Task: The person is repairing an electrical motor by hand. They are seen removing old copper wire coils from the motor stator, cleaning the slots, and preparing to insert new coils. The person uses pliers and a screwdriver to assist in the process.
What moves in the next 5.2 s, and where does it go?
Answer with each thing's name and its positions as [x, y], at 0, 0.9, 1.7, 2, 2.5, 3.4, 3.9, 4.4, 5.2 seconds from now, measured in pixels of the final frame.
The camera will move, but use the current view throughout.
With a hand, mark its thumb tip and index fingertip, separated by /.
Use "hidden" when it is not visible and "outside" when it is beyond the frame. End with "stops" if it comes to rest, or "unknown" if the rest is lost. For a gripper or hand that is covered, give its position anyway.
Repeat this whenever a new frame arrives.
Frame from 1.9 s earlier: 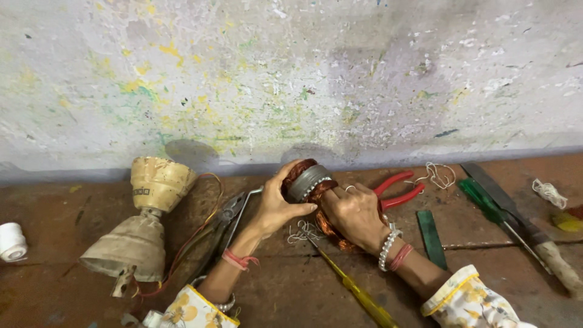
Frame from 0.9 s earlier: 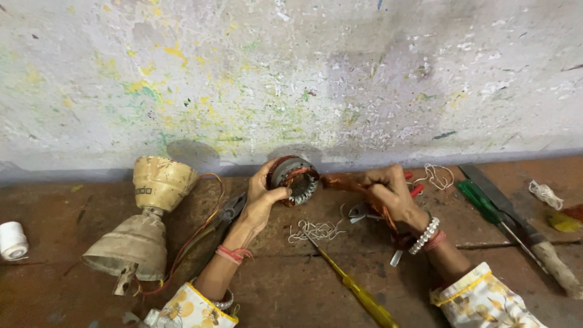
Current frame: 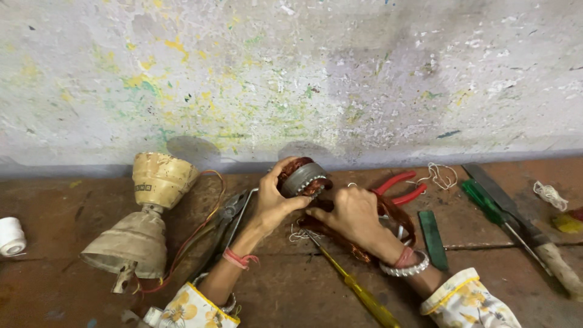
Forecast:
motor stator with copper windings: [302, 179] [302, 179] [296, 174] [292, 176] [291, 183] [285, 203] [276, 208] stops
loose copper wire coil: [360, 232] [359, 231] [357, 233] [355, 237] [359, 231] [344, 188] [344, 186] [367, 183] [362, 181]
left hand: [308, 200]/[301, 160] [300, 190]/[291, 158] [291, 195]/[284, 154] [291, 194]/[284, 154] [289, 186]/[282, 155] [286, 187]/[279, 168] [336, 190]/[306, 137] [330, 178]/[333, 158] [322, 171]/[332, 158]
right hand: [313, 213]/[335, 205] [308, 214]/[340, 223] [347, 184]/[345, 194] [343, 177]/[341, 171] [366, 211]/[342, 209] [350, 177]/[349, 165] [354, 178]/[346, 172] [399, 141]/[400, 142] [397, 144]/[394, 144]

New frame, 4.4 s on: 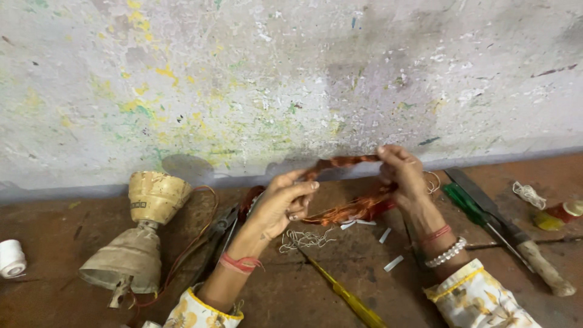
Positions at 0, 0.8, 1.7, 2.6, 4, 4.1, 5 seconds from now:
loose copper wire coil: [351, 190] [346, 188] [337, 170] [325, 229] [317, 211] [317, 211] [325, 186]
left hand: [315, 186]/[318, 167] [308, 181]/[317, 167] [304, 173]/[307, 163] [334, 172]/[334, 158] [322, 190]/[324, 179] [325, 187]/[323, 170] [307, 154]/[297, 156]
right hand: [380, 149]/[382, 150] [379, 151]/[376, 151] [377, 149]/[356, 152] [339, 176]/[332, 197] [336, 180]/[337, 196] [337, 179]/[338, 196] [354, 167]/[342, 178]

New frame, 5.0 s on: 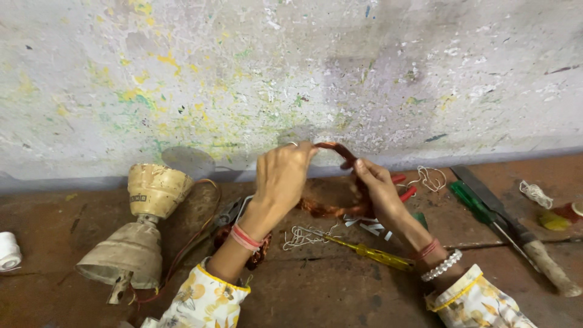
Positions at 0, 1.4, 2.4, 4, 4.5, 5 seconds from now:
motor stator with copper windings: [235, 244] [235, 244] [235, 244] [235, 244] [235, 244] [248, 247]
loose copper wire coil: [332, 184] [317, 239] [329, 221] hidden hidden hidden
left hand: [314, 150]/[304, 152] [330, 185]/[332, 184] [298, 162]/[313, 157] [299, 145]/[288, 115] [291, 154]/[288, 134] [274, 225]/[243, 212]
right hand: [362, 165]/[348, 175] [346, 175]/[340, 194] [347, 174]/[335, 188] [557, 210]/[546, 200] unknown

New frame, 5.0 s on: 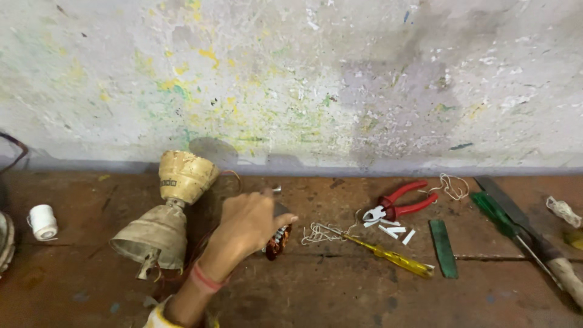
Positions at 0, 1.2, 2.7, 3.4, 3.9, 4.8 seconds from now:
motor stator with copper windings: [276, 233] [315, 207] [329, 199] [328, 207] [337, 193] [330, 190]
red-handled cutting pliers: [399, 202] [411, 200] [422, 205] stops
left hand: [293, 218]/[263, 204] [293, 174]/[293, 179] [322, 181]/[325, 168] [329, 196]/[323, 178] [326, 194]/[317, 174] [317, 212]/[305, 176]
right hand: [535, 310]/[551, 293] [375, 222]/[375, 207] [342, 207]/[352, 200] [332, 229]/[337, 219] [335, 229]/[341, 209] [338, 220]/[339, 208]

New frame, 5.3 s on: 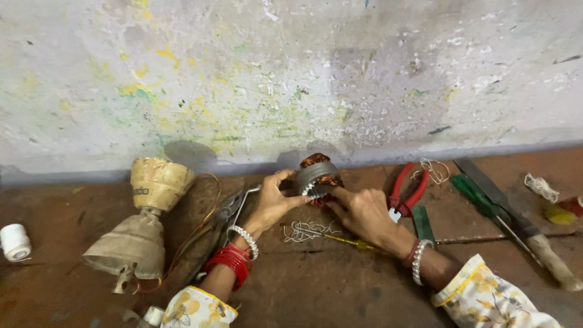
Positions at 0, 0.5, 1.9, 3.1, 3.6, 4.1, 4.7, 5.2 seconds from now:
yellow-handled screwdriver: [360, 244] [360, 244] [360, 244] [332, 217] [356, 255] [362, 254] stops
left hand: [307, 200]/[298, 173] [301, 203]/[289, 177] [301, 204]/[285, 177] [306, 204]/[290, 177] [308, 207]/[292, 179] [307, 207]/[289, 178] [309, 205]/[290, 176] [313, 206]/[296, 177]
right hand: [330, 204]/[329, 193] [321, 216]/[313, 201] [322, 213]/[316, 200] [336, 224]/[317, 201] [339, 228]/[325, 198] [336, 225]/[329, 211] [334, 222]/[326, 207] [329, 218]/[323, 210]

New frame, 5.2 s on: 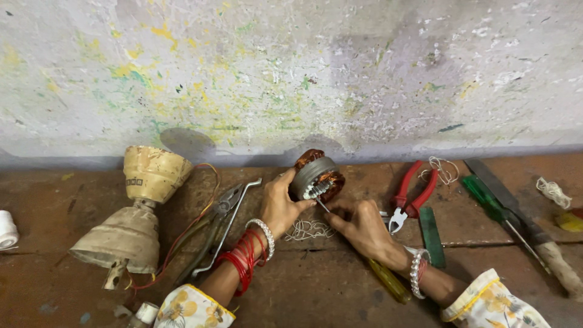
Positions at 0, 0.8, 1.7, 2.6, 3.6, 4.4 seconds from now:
yellow-handled screwdriver: [370, 259] [369, 258] [372, 256] [371, 259] [360, 270] [360, 270]
right hand: [332, 216]/[326, 207] [332, 213]/[328, 207] [332, 212]/[327, 206] [332, 221]/[329, 215] [333, 200]/[329, 190] [348, 211]/[351, 202]

